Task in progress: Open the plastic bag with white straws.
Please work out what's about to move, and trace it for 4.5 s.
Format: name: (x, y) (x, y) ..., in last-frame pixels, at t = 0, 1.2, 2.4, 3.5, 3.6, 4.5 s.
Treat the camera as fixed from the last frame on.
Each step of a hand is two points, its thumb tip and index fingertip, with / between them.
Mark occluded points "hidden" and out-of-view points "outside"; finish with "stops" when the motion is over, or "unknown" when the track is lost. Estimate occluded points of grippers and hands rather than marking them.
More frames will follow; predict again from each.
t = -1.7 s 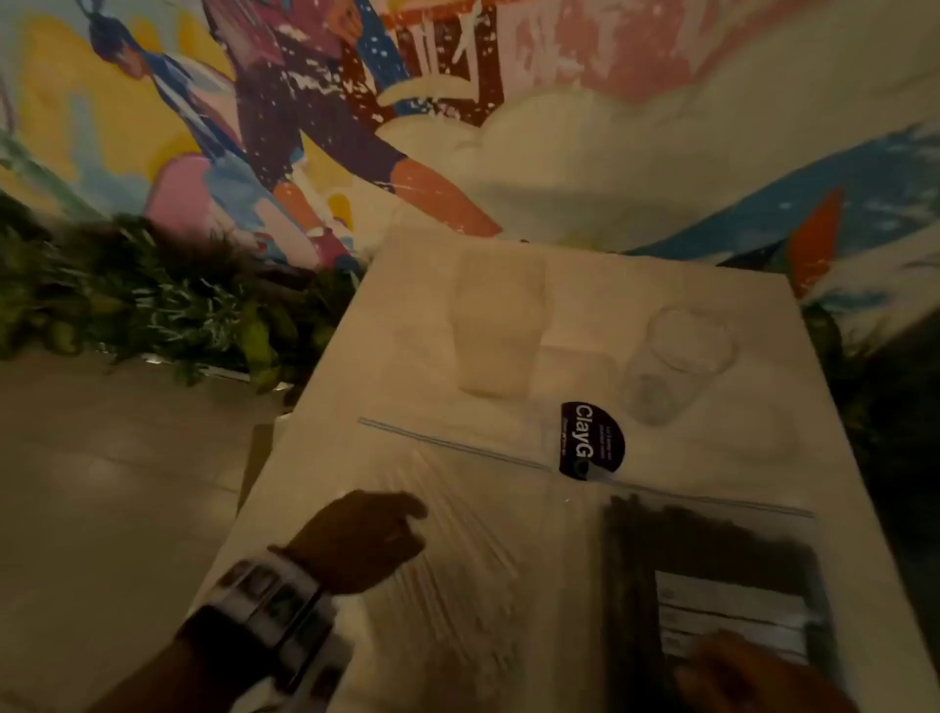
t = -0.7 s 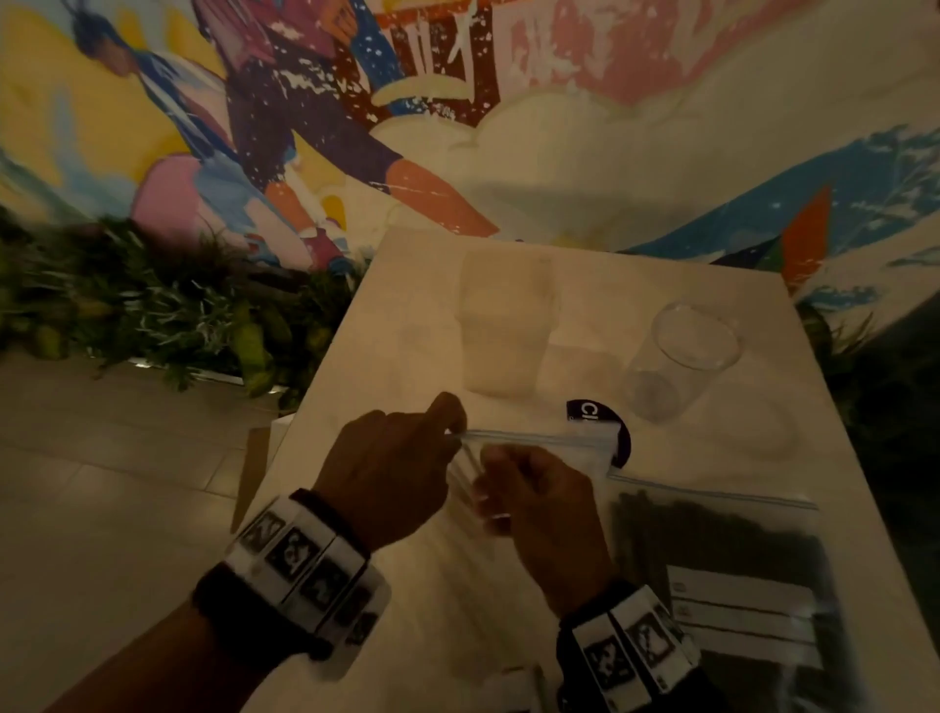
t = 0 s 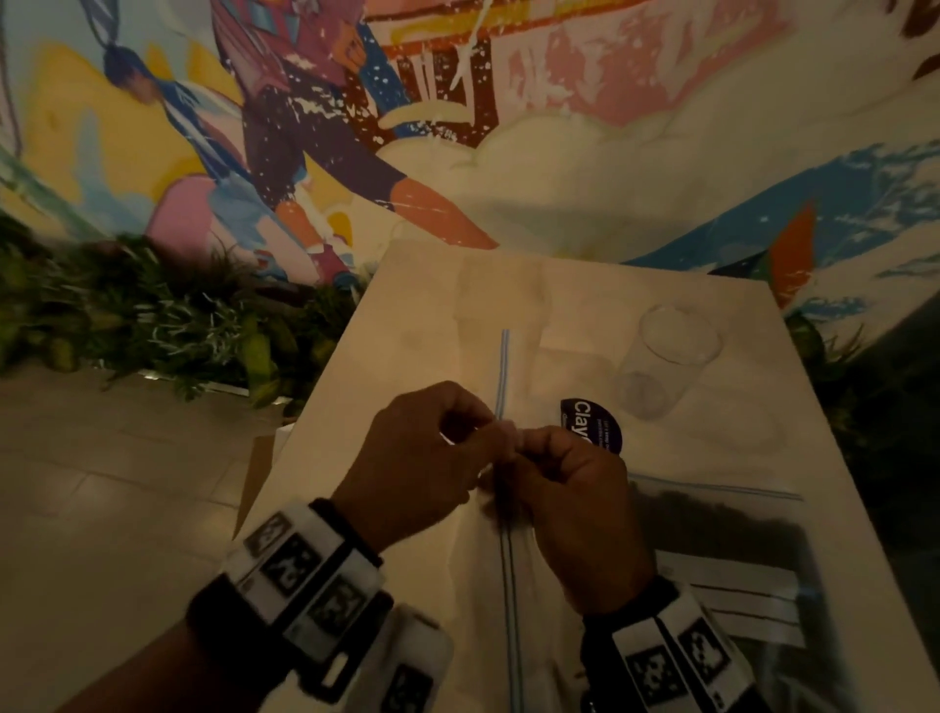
clear zip bag of white straws: (502, 547) (500, 509) (521, 510) (507, 473) (517, 467) (516, 437)
left hand: (519, 419)/(502, 423) (506, 384)/(514, 425) (524, 413)/(519, 442) (398, 431)/(396, 387) (427, 491)/(404, 410) (513, 544)/(510, 460)
right hand: (504, 443)/(490, 451) (519, 394)/(500, 410) (548, 413)/(514, 421) (628, 450)/(628, 442) (617, 434)/(622, 429) (528, 520)/(535, 484)

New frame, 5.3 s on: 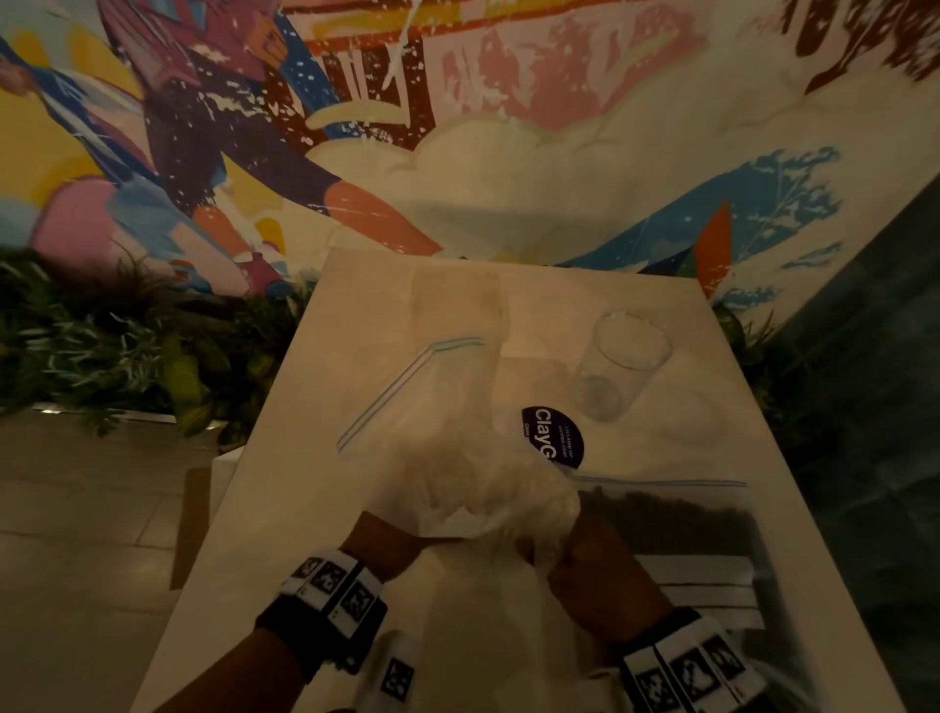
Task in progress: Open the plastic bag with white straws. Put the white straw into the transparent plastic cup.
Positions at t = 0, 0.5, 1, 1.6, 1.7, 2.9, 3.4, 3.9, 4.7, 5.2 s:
clear zip bag of white straws: (463, 463) (453, 481) (449, 487) (463, 511) (456, 515) (427, 497) (410, 498) (384, 478) (427, 515) (426, 518)
left hand: (487, 512)/(456, 482) (430, 505)/(432, 495) (446, 527)/(461, 517) (487, 607)/(457, 495) (471, 627)/(474, 514) (448, 589)/(423, 519) (434, 608)/(401, 474) (400, 515)/(368, 455) (430, 525)/(428, 482) (418, 517)/(430, 498)
right hand: (512, 533)/(514, 499) (548, 589)/(529, 517) (476, 547)/(476, 536) (509, 515)/(502, 521) (498, 518)/(487, 520) (440, 538)/(468, 464) (444, 531)/(468, 466) (474, 487)/(465, 474) (453, 520)/(462, 522) (477, 512)/(492, 395)

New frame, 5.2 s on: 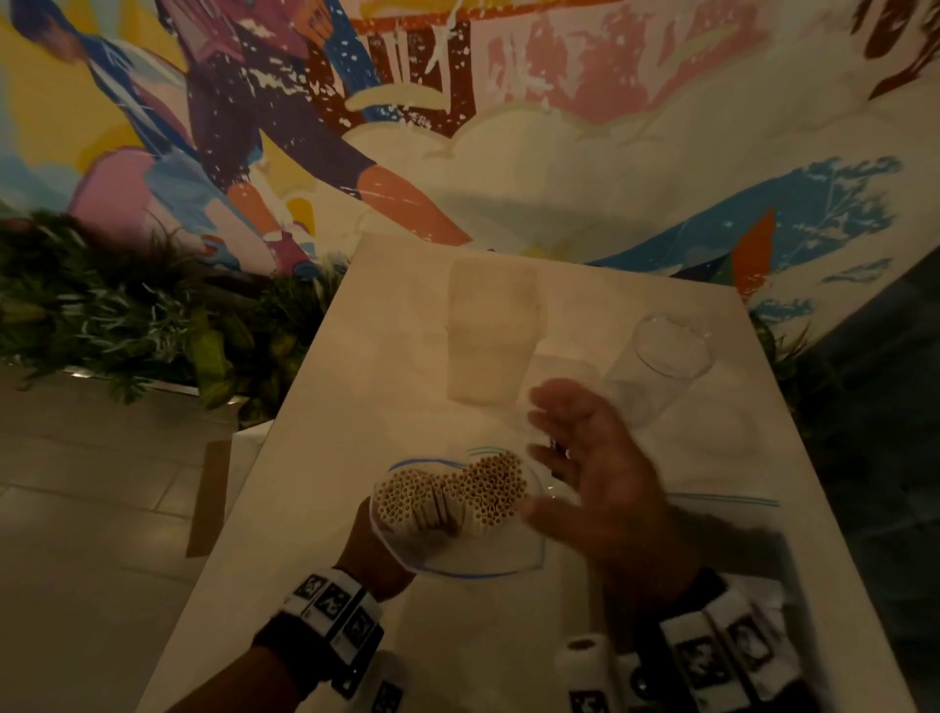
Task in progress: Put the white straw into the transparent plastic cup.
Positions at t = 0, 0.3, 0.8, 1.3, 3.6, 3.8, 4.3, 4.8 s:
clear zip bag of white straws: (455, 515) (447, 512) (464, 505) (468, 513) (478, 521) (478, 521) (481, 521) (488, 489)
small bunch of white straws: hidden hidden (523, 509) (537, 510) (724, 317) (718, 327) (658, 367) (658, 367)
right hand: (518, 516)/(538, 396) (473, 547)/(499, 432) (489, 523)/(490, 499) (503, 514)/(501, 484) (718, 276)/(721, 278) (690, 291)/(697, 305) (696, 324)/(757, 295) (508, 520)/(525, 438)

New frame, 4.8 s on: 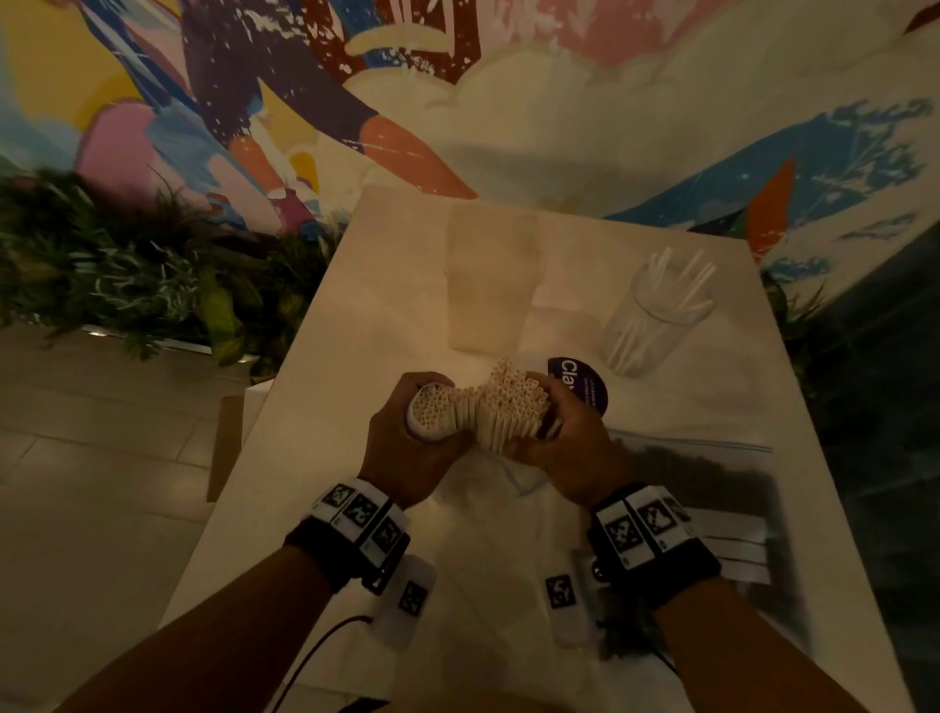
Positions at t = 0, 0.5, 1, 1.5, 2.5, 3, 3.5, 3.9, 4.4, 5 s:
clear zip bag of white straws: (482, 422) (472, 408) (472, 411) (464, 413) (473, 417) (470, 415) (470, 416) (471, 416) (470, 416) (461, 421)
small bunch of white straws: hidden hidden (540, 414) (540, 416) (597, 384) (807, 197) (717, 269) (674, 296) hidden hidden
left hand: (475, 430)/(447, 387) (460, 423)/(438, 375) (462, 422)/(440, 381) (454, 427)/(432, 384) (449, 430)/(429, 387) (446, 429)/(426, 388) (450, 432)/(427, 394) (449, 432)/(427, 394) (447, 430)/(427, 394) (456, 447)/(430, 372)
right hand: (501, 451)/(519, 376) (492, 422)/(515, 390) (505, 413)/(526, 401) (495, 415)/(510, 411) (563, 359)/(584, 367) (798, 146)/(865, 139) (691, 246)/(712, 244) (715, 227)/(702, 262) (664, 274)/(702, 247) (484, 429)/(498, 352)

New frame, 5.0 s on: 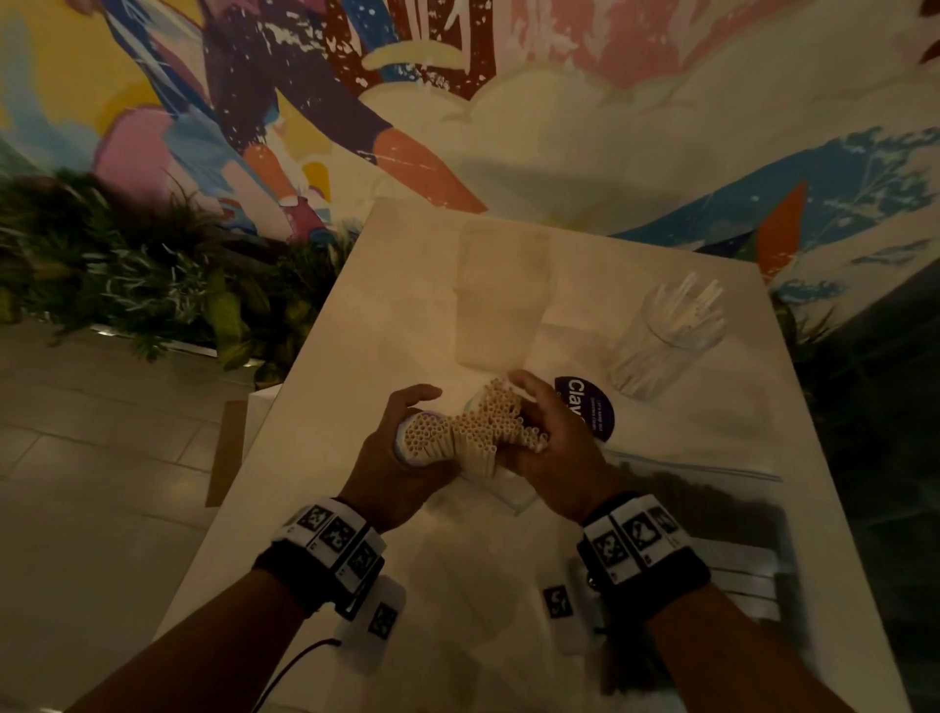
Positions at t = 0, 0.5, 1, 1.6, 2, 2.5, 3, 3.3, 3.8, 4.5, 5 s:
small bunch of white straws: (529, 437) (520, 430) (530, 423) (542, 417) (538, 435) (587, 413) (591, 397) (610, 378) (822, 245) (710, 308) hidden
left hand: (461, 470)/(437, 392) (449, 459)/(431, 411) (441, 457)/(423, 415) (443, 460)/(423, 423) stops
right hand: (490, 451)/(507, 373) (484, 437)/(503, 422) (503, 421)/(494, 397) (516, 413)/(519, 414) (509, 430)/(514, 433) (548, 394)/(574, 402) (571, 356)/(599, 374) (580, 342)/(613, 357) (819, 206)/(872, 202) (731, 251)/(758, 269) (685, 283)/(753, 265)

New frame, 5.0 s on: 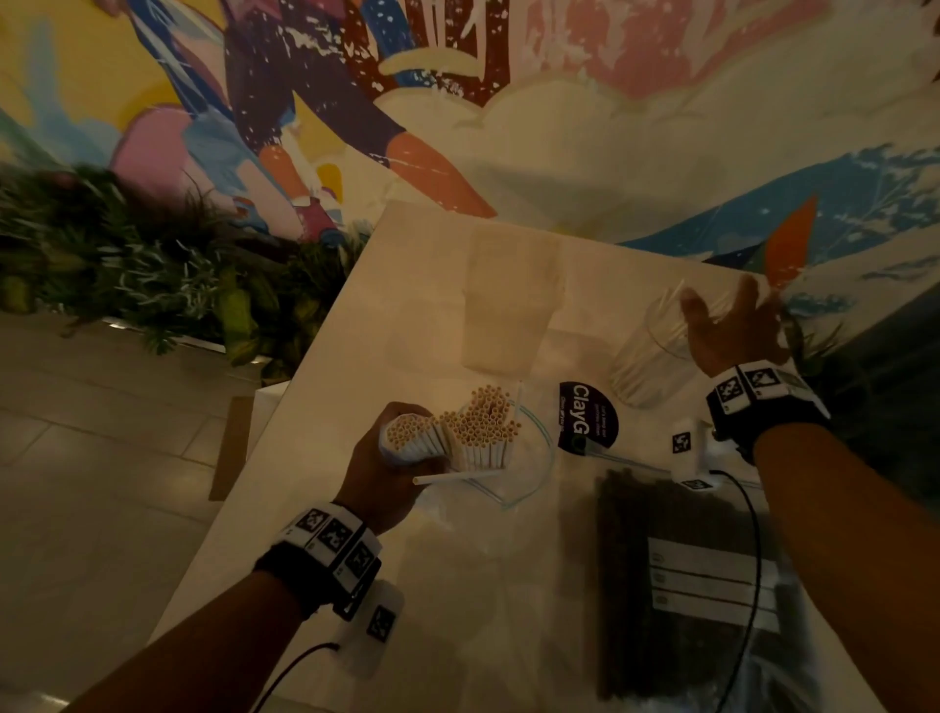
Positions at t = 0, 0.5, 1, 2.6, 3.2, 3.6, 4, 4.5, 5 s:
small bunch of white straws: hidden hidden hidden (533, 440) (562, 414) (680, 350) (845, 214) (774, 272) (773, 268)
left hand: (450, 462)/(431, 427) (457, 454)/(436, 435) (464, 481)/(442, 400) (449, 459)/(433, 418) (453, 457)/(440, 418) (451, 455)/(440, 411) unknown
right hand: (693, 292)/(761, 276) (443, 534)/(529, 361) (478, 420)/(525, 365) (469, 448)/(523, 449) (532, 405)/(543, 390) (690, 291)/(690, 280) outside (801, 238)/(816, 216) (788, 233)/(820, 213)

